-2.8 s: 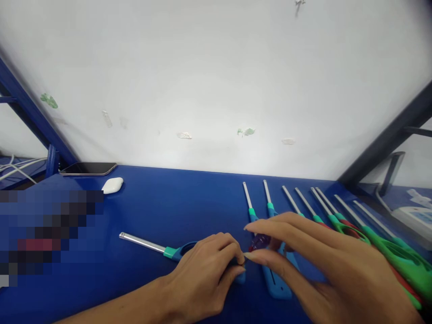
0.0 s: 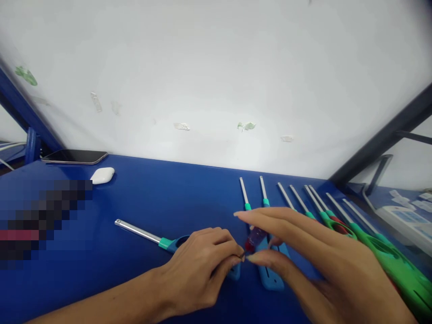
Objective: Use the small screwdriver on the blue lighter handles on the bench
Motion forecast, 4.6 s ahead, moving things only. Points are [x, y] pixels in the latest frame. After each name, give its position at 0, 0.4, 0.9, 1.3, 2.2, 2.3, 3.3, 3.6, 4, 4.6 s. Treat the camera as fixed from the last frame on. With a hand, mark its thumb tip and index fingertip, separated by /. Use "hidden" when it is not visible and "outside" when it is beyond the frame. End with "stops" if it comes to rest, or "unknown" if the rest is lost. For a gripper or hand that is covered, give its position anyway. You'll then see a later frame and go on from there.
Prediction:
small screwdriver with purple and red handle: [250, 245] [252, 248] [251, 245] [253, 250] [255, 252] [253, 254] [255, 257] [253, 254] [256, 255] [252, 255]
right hand: [257, 236]/[242, 229] [252, 244]/[250, 237] [256, 244]/[249, 231] [251, 244]/[246, 231] [254, 250]/[256, 237] [255, 247]/[259, 251] [247, 237]/[284, 257] [257, 248]/[260, 248] [258, 232]/[298, 265] [257, 247]/[249, 241]

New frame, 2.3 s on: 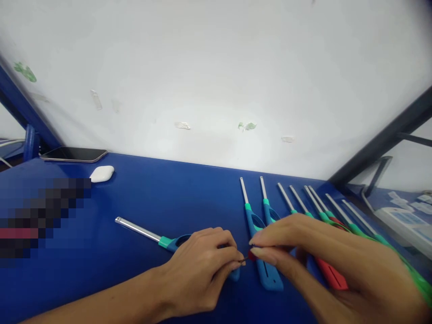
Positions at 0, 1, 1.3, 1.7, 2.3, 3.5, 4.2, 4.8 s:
right hand: [256, 248]/[260, 251] [247, 237]/[284, 257] [257, 248]/[261, 248] [259, 232]/[299, 266] [257, 247]/[249, 241] [263, 241]/[256, 238] [255, 245]/[262, 246] [255, 245]/[253, 234]

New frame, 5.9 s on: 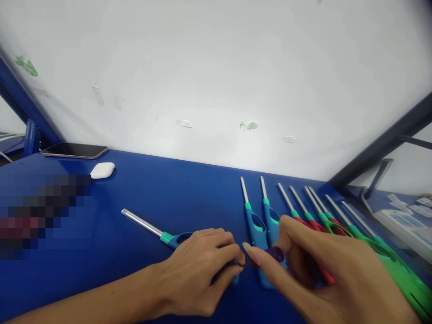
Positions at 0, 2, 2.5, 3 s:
blue long-neck lighter: [180, 240] [184, 241] [237, 231] [243, 235]
small screwdriver with purple and red handle: [265, 258] hidden hidden [296, 222]
left hand: [239, 267]/[240, 273] [238, 289]/[245, 276] [250, 309]/[263, 304] [227, 246]/[243, 239]

